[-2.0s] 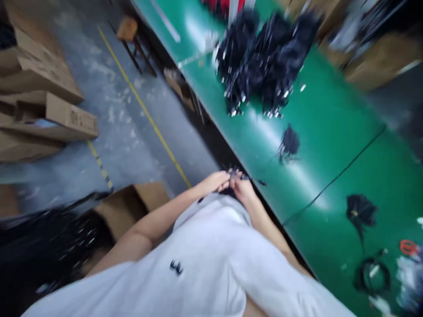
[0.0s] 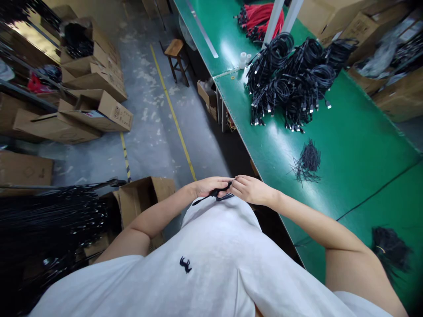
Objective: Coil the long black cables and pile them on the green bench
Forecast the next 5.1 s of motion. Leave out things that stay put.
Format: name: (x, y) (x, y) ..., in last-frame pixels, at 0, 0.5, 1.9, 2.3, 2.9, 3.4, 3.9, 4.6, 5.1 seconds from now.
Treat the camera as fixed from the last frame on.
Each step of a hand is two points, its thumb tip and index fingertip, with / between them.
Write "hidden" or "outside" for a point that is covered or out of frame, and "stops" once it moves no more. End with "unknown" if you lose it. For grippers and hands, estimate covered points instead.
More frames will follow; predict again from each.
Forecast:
long black cable: (221, 190) (221, 188) (234, 166) (235, 175) (237, 169) (236, 168) (270, 161) (286, 161) (287, 93)
left hand: (231, 185)/(239, 184) (233, 189)/(228, 190) (236, 166)/(233, 166) (239, 178)/(240, 173) (237, 183)/(241, 174) (241, 168)/(244, 167) (257, 178)/(260, 177) (270, 161)/(266, 166) (271, 97)/(274, 103)
right hand: (231, 191)/(234, 191) (229, 192)/(231, 191) (238, 166)/(238, 167) (242, 170)/(241, 170) (240, 168)/(240, 168) (242, 163)/(241, 168) (256, 179)/(256, 188) (279, 171)/(277, 168) (286, 105)/(283, 109)

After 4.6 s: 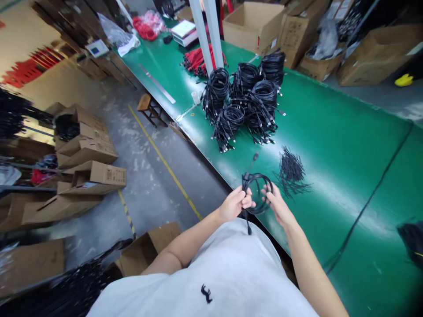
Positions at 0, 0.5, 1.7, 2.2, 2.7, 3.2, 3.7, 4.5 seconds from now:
long black cable: (256, 193) (240, 111) (219, 118) stops
long black cable: (373, 194) (373, 194) (373, 194) (373, 194) (333, 211) (359, 303) (229, 233) (228, 240)
left hand: (246, 191)/(248, 194) (234, 118)/(238, 121) (207, 123)/(204, 113) unknown
right hand: (266, 191)/(266, 185) (252, 118)/(251, 122) (256, 213)/(252, 214) unknown

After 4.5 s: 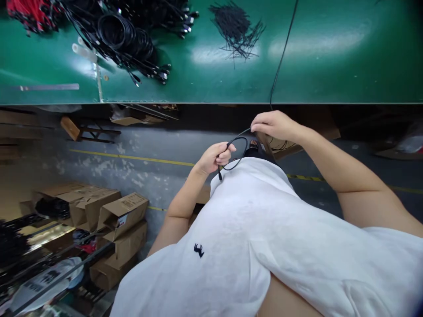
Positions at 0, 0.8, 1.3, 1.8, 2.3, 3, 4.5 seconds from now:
long black cable: (237, 150) (223, 146) (243, 136) (194, 115) (235, 131) (213, 119) (187, 124)
left hand: (227, 140)/(231, 150) (208, 127)/(215, 131) (226, 120)/(234, 127) (166, 101)/(176, 93) (235, 119)/(238, 129) (218, 113)/(222, 123) (149, 108)/(161, 99)
right hand: (250, 126)/(251, 131) (258, 159)/(253, 162) (256, 107)/(248, 115) (289, 138)/(287, 141) (251, 96)/(248, 109) (254, 145)/(246, 149) (293, 123)/(293, 129)

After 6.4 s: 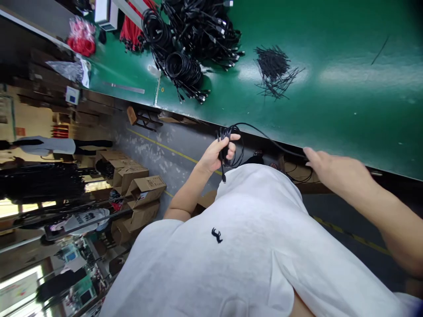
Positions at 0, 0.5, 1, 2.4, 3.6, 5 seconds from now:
long black cable: (231, 147) (264, 154) (270, 160) (260, 152) (267, 157) (272, 154)
left hand: (228, 134)/(235, 134) (270, 167)/(269, 172) (276, 170)/(271, 175) (257, 146)/(259, 152) (267, 139)/(262, 155) (268, 157)/(261, 161)
right hand: (311, 164)/(308, 156) (293, 155)/(284, 156) (263, 152)/(260, 153) (266, 135)/(259, 136) (266, 140)/(261, 134) (270, 158)/(255, 151)

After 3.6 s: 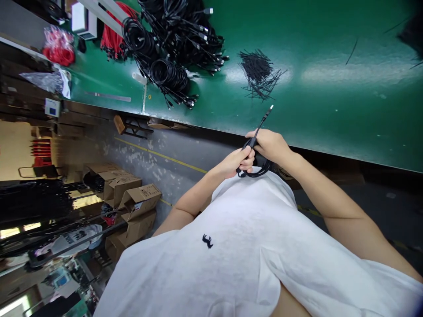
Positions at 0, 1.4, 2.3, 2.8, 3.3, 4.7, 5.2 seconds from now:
long black cable: (254, 158) (259, 156) (251, 150) (245, 137) (234, 154) (227, 137) (228, 144)
left hand: (252, 141)/(249, 158) (255, 159)/(249, 163) (263, 155)/(262, 168) (232, 133)/(232, 143) (224, 145)/(227, 153) (225, 143)/(224, 149) (220, 141)/(224, 150)
right hand: (252, 142)/(247, 137) (257, 159)/(242, 154) (265, 159)/(256, 157) (283, 102)/(283, 105) (234, 145)/(225, 141) (224, 151)/(229, 149) (235, 137)/(229, 125)

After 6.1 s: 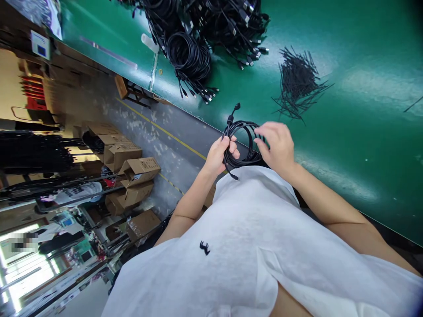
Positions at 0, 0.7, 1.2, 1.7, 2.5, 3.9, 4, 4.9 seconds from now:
long black cable: (243, 144) (238, 149) (244, 150) (247, 156) (244, 147) (262, 133) (266, 131) (277, 123)
black twist tie: hidden hidden hidden hidden hidden (337, 75) (337, 80) (276, 141)
left hand: (229, 130)/(233, 139) (230, 138)/(236, 143) (245, 149)/(245, 152) (240, 147)/(241, 151) (232, 134)/(232, 143) (260, 126)/(257, 139) (260, 124)/(261, 138) (276, 125)/(269, 136)
right hand: (254, 140)/(249, 131) (238, 164)/(234, 131) (243, 130)/(231, 120) (248, 138)/(242, 133) (246, 131)/(249, 134) (330, 77)/(338, 85) (338, 78)/(342, 87) (279, 138)/(279, 135)

